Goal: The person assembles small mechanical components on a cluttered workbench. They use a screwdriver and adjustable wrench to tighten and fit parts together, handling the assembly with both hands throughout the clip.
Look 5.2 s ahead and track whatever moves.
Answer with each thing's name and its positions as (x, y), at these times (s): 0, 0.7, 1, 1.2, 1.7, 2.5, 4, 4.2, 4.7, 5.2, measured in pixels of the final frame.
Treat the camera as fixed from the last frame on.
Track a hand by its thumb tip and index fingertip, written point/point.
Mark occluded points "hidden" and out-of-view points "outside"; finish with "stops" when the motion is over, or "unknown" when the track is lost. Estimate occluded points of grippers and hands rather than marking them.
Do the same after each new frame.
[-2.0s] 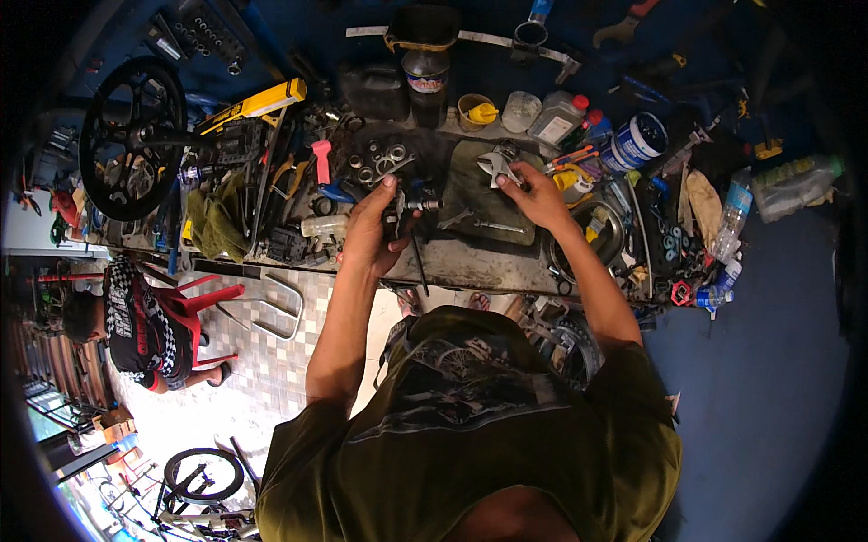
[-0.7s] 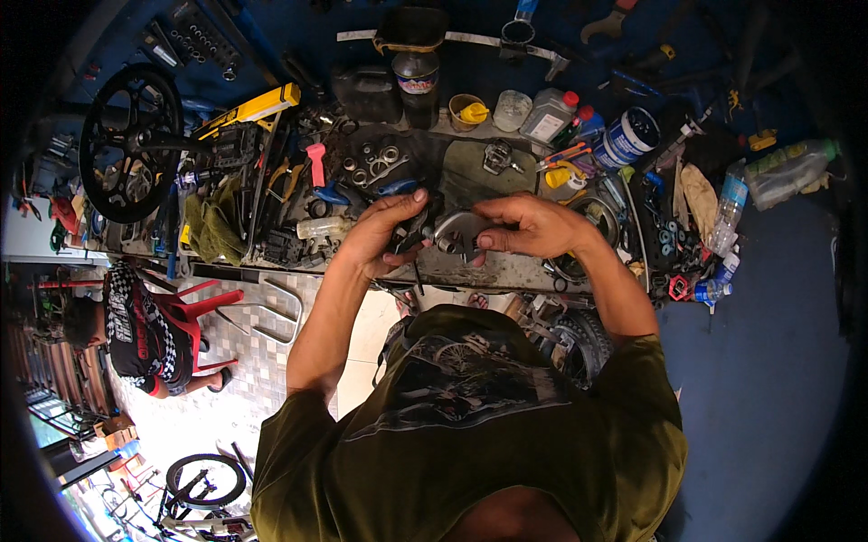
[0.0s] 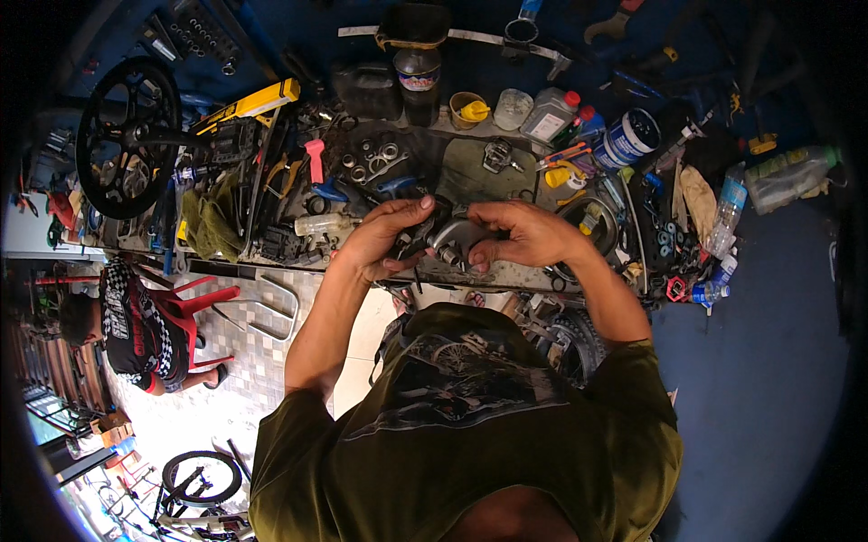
clipless bicycle pedal: (416, 234) (402, 188) (424, 217) (419, 217) (429, 226) (426, 227) (433, 232) (425, 233) (426, 240) (425, 247)
adjustable wrench: (464, 237) (465, 228) (475, 224) (475, 223) (486, 224) (480, 229) (480, 236) (477, 244) (472, 247) (471, 253)
left hand: (422, 192)/(435, 209) (428, 189)/(403, 167) (437, 222)/(435, 199) (423, 232)/(440, 218) (367, 196)/(413, 189) (440, 237)/(435, 196) (439, 242)/(427, 183) (440, 256)/(440, 216) (440, 260)/(442, 232) (429, 263)/(433, 221)
right hand: (475, 257)/(470, 241) (487, 204)/(449, 225) (484, 187)/(457, 207) (486, 179)/(454, 194) (497, 182)/(468, 192) (487, 199)/(465, 202) (483, 206)/(463, 207) (482, 221)/(463, 214) (481, 234)/(464, 216) (474, 227)/(458, 214)

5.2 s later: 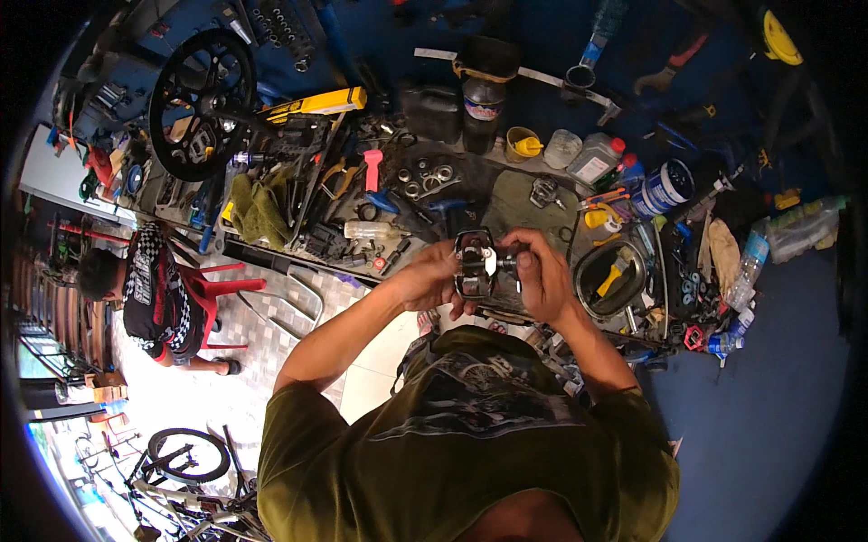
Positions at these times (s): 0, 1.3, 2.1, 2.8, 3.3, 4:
clipless bicycle pedal: (476, 264) (480, 255) (482, 253) (475, 241) (476, 242) (481, 245)
adjustable wrench: (518, 275) (523, 267) (522, 262) (514, 259) (518, 257) (523, 257)
left hand: (479, 279)/(485, 242) (481, 273)/(500, 267) (497, 266)/(513, 238) (461, 250)/(487, 237) (491, 249)/(495, 234) (490, 240)/(491, 232)
right hand: (525, 250)/(509, 239) (534, 260)/(521, 237) (523, 239)/(510, 238) (522, 225)/(500, 244) (530, 234)/(514, 226) (533, 229)/(514, 223)

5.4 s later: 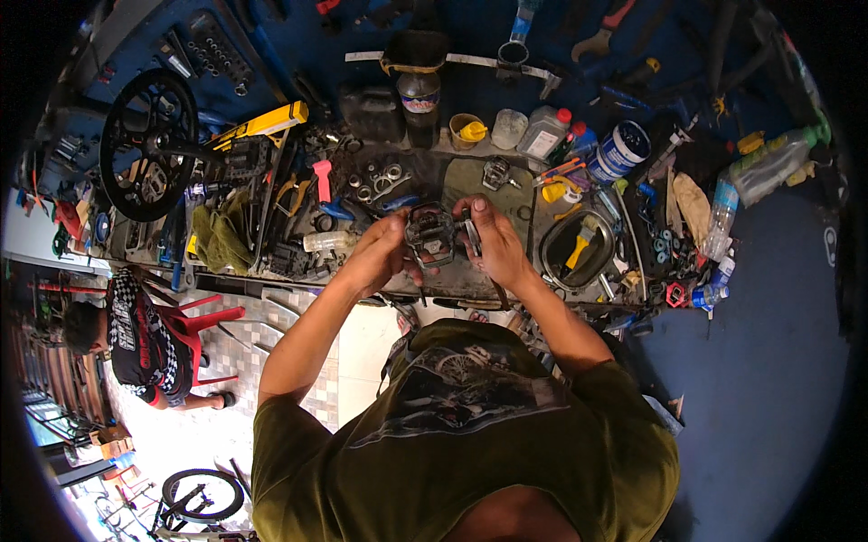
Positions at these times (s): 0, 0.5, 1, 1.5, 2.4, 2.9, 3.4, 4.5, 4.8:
left hand: (419, 239)/(428, 205) (422, 253)/(437, 224) (433, 240)/(436, 225) (419, 231)/(428, 205) (429, 229)/(437, 223) (411, 228)/(433, 207) (435, 236)/(435, 217) (428, 231)/(434, 233) (438, 255)/(440, 232)
right hand: (482, 198)/(459, 216) (477, 207)/(456, 224) (481, 208)/(458, 224) (482, 207)/(459, 222) (478, 209)/(457, 212) (480, 206)/(460, 215) (480, 209)/(457, 217) (466, 222)/(456, 222) (478, 211)/(460, 217)

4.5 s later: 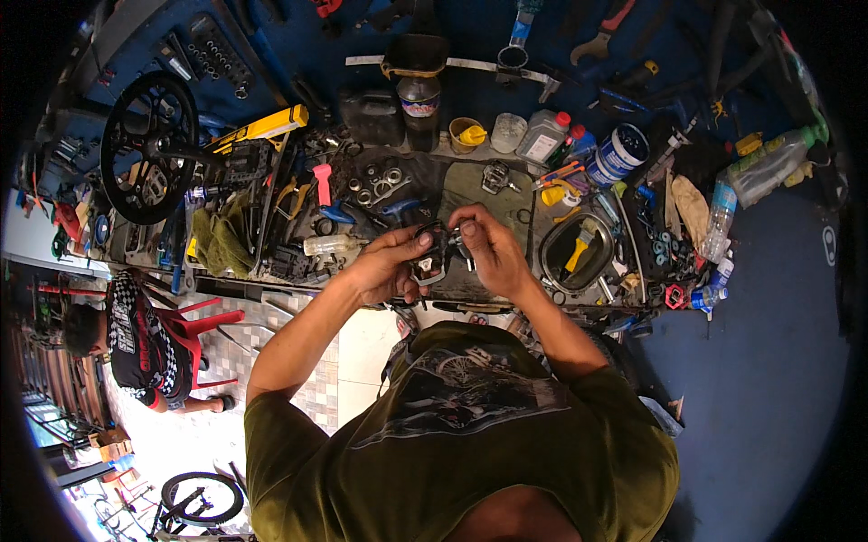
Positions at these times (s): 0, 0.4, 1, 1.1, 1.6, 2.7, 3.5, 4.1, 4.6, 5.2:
clipless bicycle pedal: (430, 255) (428, 235) (433, 240) (427, 236) (436, 247) (433, 245) (425, 260) (421, 249) (420, 244) (419, 239)
adjustable wrench: (467, 252) (470, 247) (469, 247) (467, 249) (473, 256) (474, 255) (459, 274) (445, 254) (446, 248) (442, 255)
left hand: (427, 234)/(434, 236) (438, 258)/(440, 235) (439, 254)/(439, 226) (439, 258)/(436, 222) (424, 266)/(441, 236) (447, 267)/(448, 235) (404, 208)/(454, 256) (438, 220)/(441, 233) (440, 219)/(423, 196) (424, 203)/(444, 239)
right hand: (465, 225)/(455, 225) (477, 213)/(459, 220) (476, 219)/(461, 218) (474, 217)/(458, 225) (477, 233)/(467, 223) (474, 245)/(468, 227) (457, 296)/(454, 267) (445, 270)/(444, 241) (444, 200)/(433, 235) (445, 279)/(438, 255)

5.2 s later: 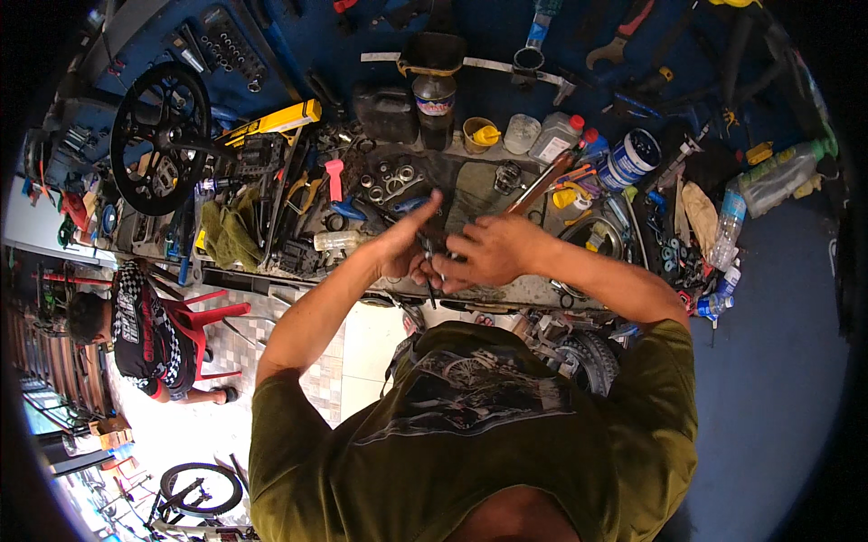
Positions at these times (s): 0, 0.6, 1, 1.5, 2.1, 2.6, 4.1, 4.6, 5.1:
clipless bicycle pedal: (431, 237) (424, 280) (426, 221) (423, 208) (418, 210) (430, 230) (422, 236) (390, 228) (399, 232)
adjustable wrench: (454, 255) (448, 274) (452, 234) (462, 237) (466, 240) (471, 240) (461, 239) (482, 227) (461, 204)
left hand: (437, 202)/(455, 238) (443, 258)/(442, 266) (434, 223)/(430, 197) (444, 208)/(430, 179) (442, 200)/(432, 197) (454, 252)/(439, 201) (437, 244)/(428, 222) (389, 208)/(375, 200) (424, 222)/(394, 209)
right hand: (456, 278)/(450, 254) (452, 292)/(448, 264) (454, 223)/(456, 212) (471, 201)/(454, 214) (471, 200)/(454, 208) (475, 197)/(451, 223) (458, 245)/(449, 209) (459, 239)/(458, 217) (431, 203)/(439, 205)

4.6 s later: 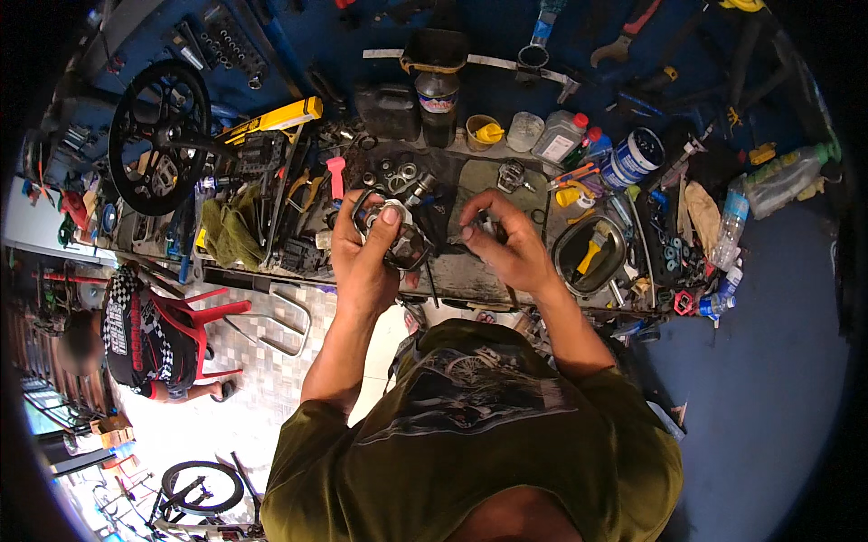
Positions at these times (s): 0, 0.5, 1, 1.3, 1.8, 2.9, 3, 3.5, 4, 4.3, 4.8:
clipless bicycle pedal: (393, 228) (403, 232) (415, 243) (413, 244) (425, 235) (434, 238) (436, 241) (442, 240) (445, 236) (444, 236) (428, 210)
adjustable wrench: (487, 226) (466, 202) (476, 213) (485, 228) (476, 241) (488, 244) (487, 243) (480, 246) (477, 250) (475, 247) (474, 236)
left hand: (393, 207)/(378, 198) (429, 221)/(398, 208) (402, 204)/(413, 193) (402, 205)/(426, 195) (418, 203)/(421, 192) (438, 193)/(450, 202) (443, 191)/(455, 202) (455, 196)/(458, 208) (456, 193)/(460, 206) (455, 192)/(458, 205) (448, 180)/(443, 189)
right hand: (464, 238)/(463, 216) (436, 202)/(443, 203) (452, 206)/(448, 192) (465, 201)/(463, 200) (500, 222)/(459, 240) (496, 261)/(496, 256) (497, 261)/(497, 255) (496, 263)/(494, 256) (483, 268)/(484, 262) (478, 270)/(477, 260) (474, 250)/(467, 251)

